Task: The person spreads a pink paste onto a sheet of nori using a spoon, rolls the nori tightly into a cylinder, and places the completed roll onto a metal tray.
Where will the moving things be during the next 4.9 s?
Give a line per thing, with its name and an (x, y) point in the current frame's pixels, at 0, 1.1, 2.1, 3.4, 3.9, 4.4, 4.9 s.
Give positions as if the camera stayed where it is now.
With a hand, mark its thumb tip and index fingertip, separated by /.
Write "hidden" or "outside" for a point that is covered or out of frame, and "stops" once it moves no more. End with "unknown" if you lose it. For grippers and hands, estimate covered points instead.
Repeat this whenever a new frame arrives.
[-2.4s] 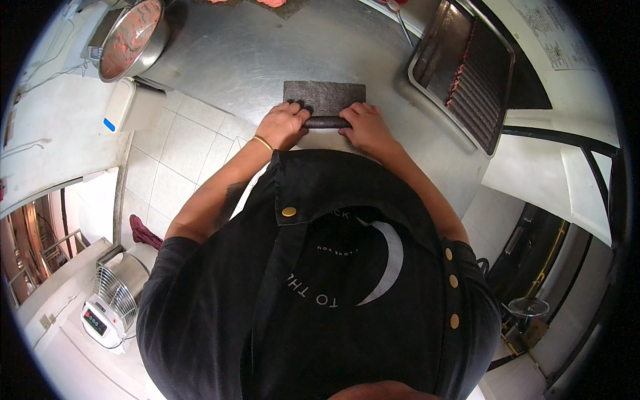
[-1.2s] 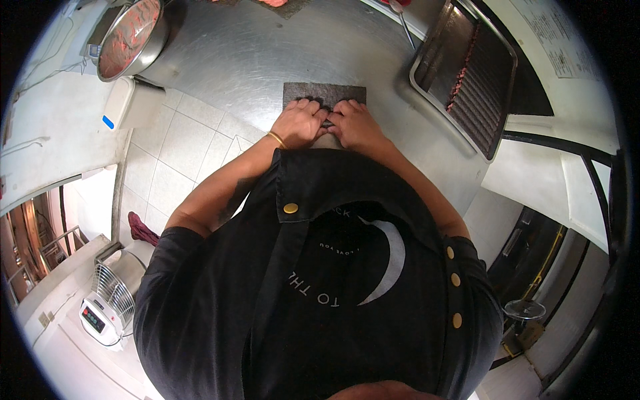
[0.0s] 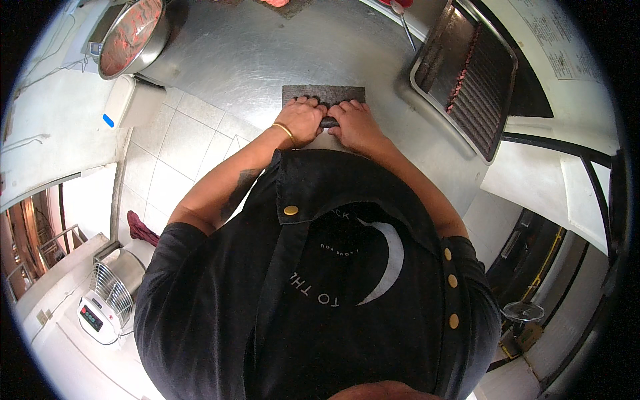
nori sheet rolled around pink paste: (326, 112) (324, 107) (324, 102) (325, 102) (323, 98) (323, 102) (322, 104)
left hand: (317, 128)/(319, 114) (317, 125)/(319, 110) (319, 136)/(326, 113) (319, 118)/(321, 98) (316, 113)/(319, 92) (319, 115)/(319, 96) (292, 118)/(290, 100)
right hand: (331, 132)/(332, 117) (330, 124)/(329, 111) (335, 123)/(328, 106) (337, 116)/(332, 99) (333, 113)/(329, 97) (332, 118)/(333, 100) (355, 119)/(355, 106)

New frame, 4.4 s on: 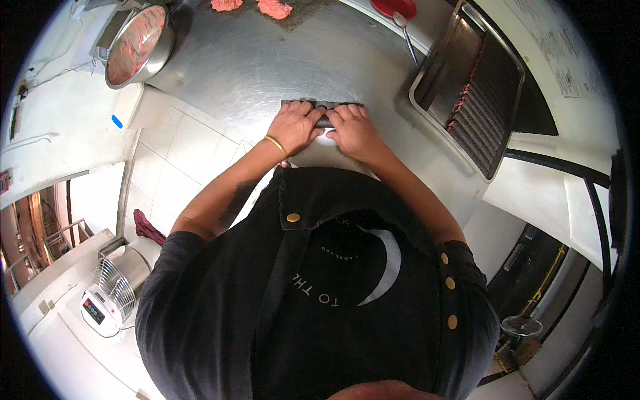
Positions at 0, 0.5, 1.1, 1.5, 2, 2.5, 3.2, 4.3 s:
left hand: (318, 130)/(319, 111) (292, 132)/(291, 114) (292, 143)/(283, 111) (295, 142)/(285, 109) (290, 139)/(288, 107) (291, 136)/(287, 107) (304, 133)/(301, 109) (312, 115)/(311, 106)
right hand: (331, 133)/(332, 115) (354, 135)/(355, 121) (373, 14)/outside outside/(394, 0) (299, 108)/(306, 99) (311, 124)/(328, 107) (327, 135)/(337, 113) (329, 120)/(328, 105)

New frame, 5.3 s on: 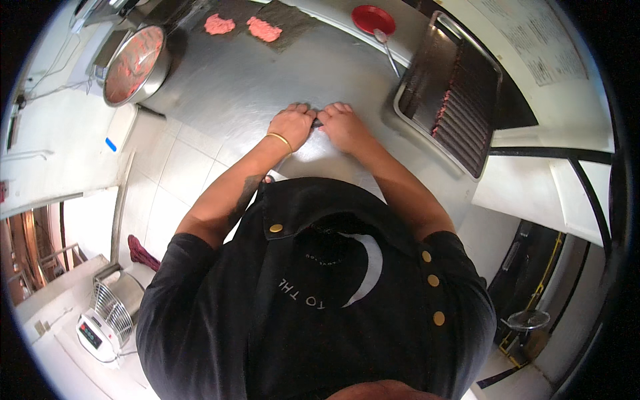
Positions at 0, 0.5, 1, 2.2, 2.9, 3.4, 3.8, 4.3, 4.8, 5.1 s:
nori sheet rolled around pink paste: (316, 120) (319, 124) (352, 159) (334, 161) (333, 161) (334, 161) (333, 161) (333, 162) (335, 163) (349, 163)
left hand: (309, 126)/(308, 118) (307, 132)/(308, 123) (332, 161)/(333, 152) (364, 171)/(369, 154) (365, 173)/(371, 155) (366, 172)/(371, 154) (365, 172)/(370, 156) (364, 172)/(370, 156) (362, 174)/(371, 150) (337, 172)/(340, 153)
right hand: (320, 130)/(321, 120) (328, 131)/(327, 125) (367, 171)/(368, 155) (366, 190)/(378, 164) (364, 186)/(371, 158) (368, 188)/(373, 156) (360, 196)/(369, 166) (363, 191)/(372, 163) (374, 180)/(384, 150) (364, 176)/(368, 155)

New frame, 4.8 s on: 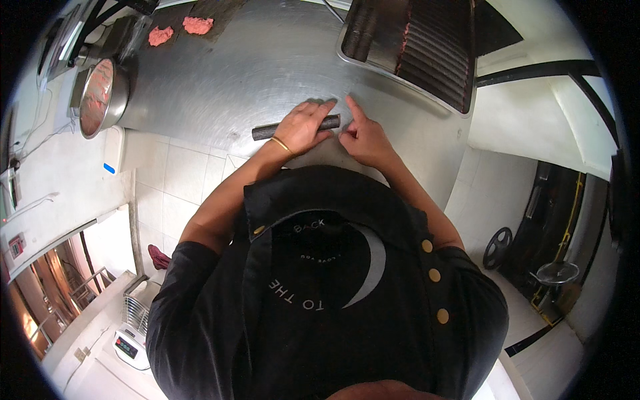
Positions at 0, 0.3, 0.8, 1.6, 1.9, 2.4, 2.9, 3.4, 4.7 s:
nori sheet rolled around pink paste: (296, 128) (313, 125) (319, 122) (297, 126) (287, 131) (261, 154) (260, 155) (280, 118) (387, 41)
left hand: (328, 133)/(332, 106) (301, 137)/(301, 117) (309, 127)/(309, 118) (289, 137)/(286, 127) (283, 143)/(278, 129) (244, 157)/(247, 156) (255, 169)/(248, 145) (262, 120)/(272, 109) (389, 30)/(393, 35)
right hand: (340, 137)/(347, 103) (332, 135)/(331, 112) (337, 128)/(335, 113) (307, 134)/(303, 119) (296, 138)/(291, 124) (277, 154)/(266, 140) (279, 152)/(270, 146) (302, 129)/(301, 120) (382, 60)/(391, 61)

